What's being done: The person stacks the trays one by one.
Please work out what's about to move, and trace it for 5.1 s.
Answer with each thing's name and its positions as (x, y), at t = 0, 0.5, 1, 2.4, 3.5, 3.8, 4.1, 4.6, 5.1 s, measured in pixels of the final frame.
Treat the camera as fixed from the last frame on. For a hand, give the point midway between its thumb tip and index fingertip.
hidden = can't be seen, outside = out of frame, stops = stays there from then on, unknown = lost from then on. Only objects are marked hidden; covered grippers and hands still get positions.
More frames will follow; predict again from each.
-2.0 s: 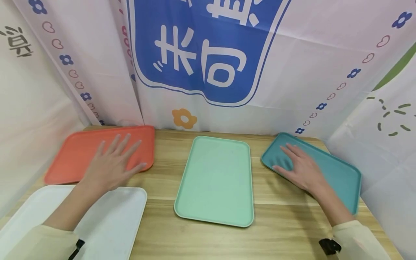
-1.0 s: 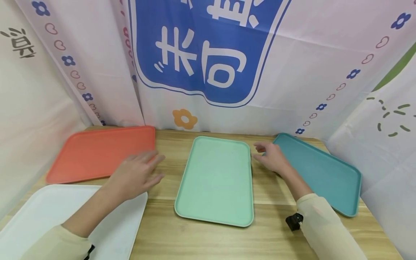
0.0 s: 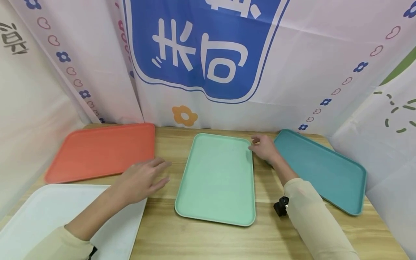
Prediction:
left hand: (165, 171) (166, 175) (167, 177) (175, 186) stops

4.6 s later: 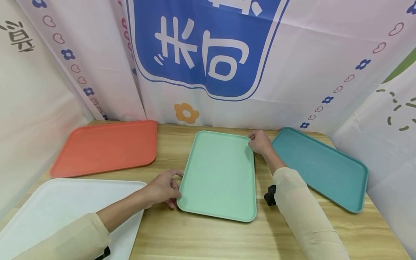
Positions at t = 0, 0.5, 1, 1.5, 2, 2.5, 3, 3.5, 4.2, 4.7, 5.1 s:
mint green tray: (220, 175) (220, 175) (219, 175) (215, 175) (213, 177) (214, 177) (215, 181) (216, 183) (218, 183) (222, 179) (225, 172)
left hand: (178, 186) (178, 185) (175, 183) (170, 176) (166, 171) (166, 167) (167, 160) (171, 158) (173, 155) (173, 152) (170, 153)
right hand: (244, 139) (245, 139) (246, 138) (247, 143) (248, 144) (250, 143) (252, 155) (258, 168) (259, 169) (263, 170) (265, 168)

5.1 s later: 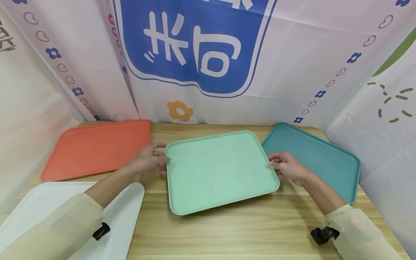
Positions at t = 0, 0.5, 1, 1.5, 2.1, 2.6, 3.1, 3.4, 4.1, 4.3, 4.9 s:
mint green tray: (220, 170) (221, 167) (219, 169) (216, 173) (215, 175) (216, 178) (216, 182) (217, 185) stops
left hand: (164, 152) (165, 157) (164, 157) (161, 158) (161, 159) (162, 164) (163, 167) (165, 168) stops
right hand: (260, 164) (261, 164) (259, 167) (256, 163) (256, 168) (257, 170) (257, 176) (258, 182) stops

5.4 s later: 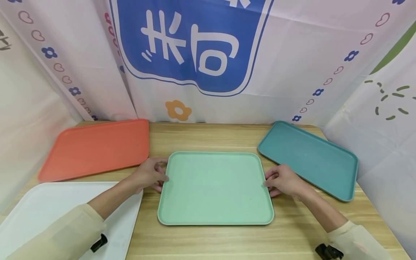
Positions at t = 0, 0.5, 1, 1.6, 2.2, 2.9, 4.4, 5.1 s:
left hand: (165, 170) (165, 171) (165, 171) (161, 165) (152, 165) (137, 167) (123, 176) (124, 176)
right hand: (257, 183) (257, 183) (256, 180) (242, 167) (210, 173) (182, 184) (139, 190) (133, 193)

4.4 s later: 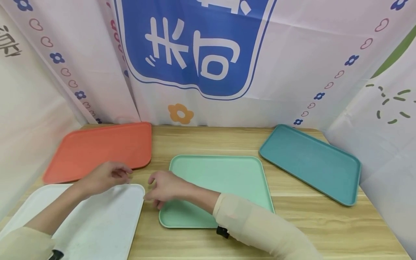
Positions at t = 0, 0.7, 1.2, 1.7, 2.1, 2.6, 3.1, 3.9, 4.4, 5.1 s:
left hand: (126, 177) (127, 177) (127, 176) (126, 176) (125, 178) (122, 182) (122, 184) (102, 184) (77, 185) (73, 185)

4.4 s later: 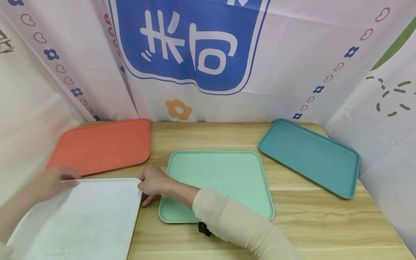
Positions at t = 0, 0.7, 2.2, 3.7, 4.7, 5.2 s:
white tray: (73, 225) (74, 223) (105, 207) (142, 183) (152, 181) (158, 178)
left hand: (75, 183) (72, 183) (69, 168) (91, 165) (101, 163) (107, 162)
right hand: (140, 185) (142, 184) (167, 169) (191, 151) (201, 160) (206, 158)

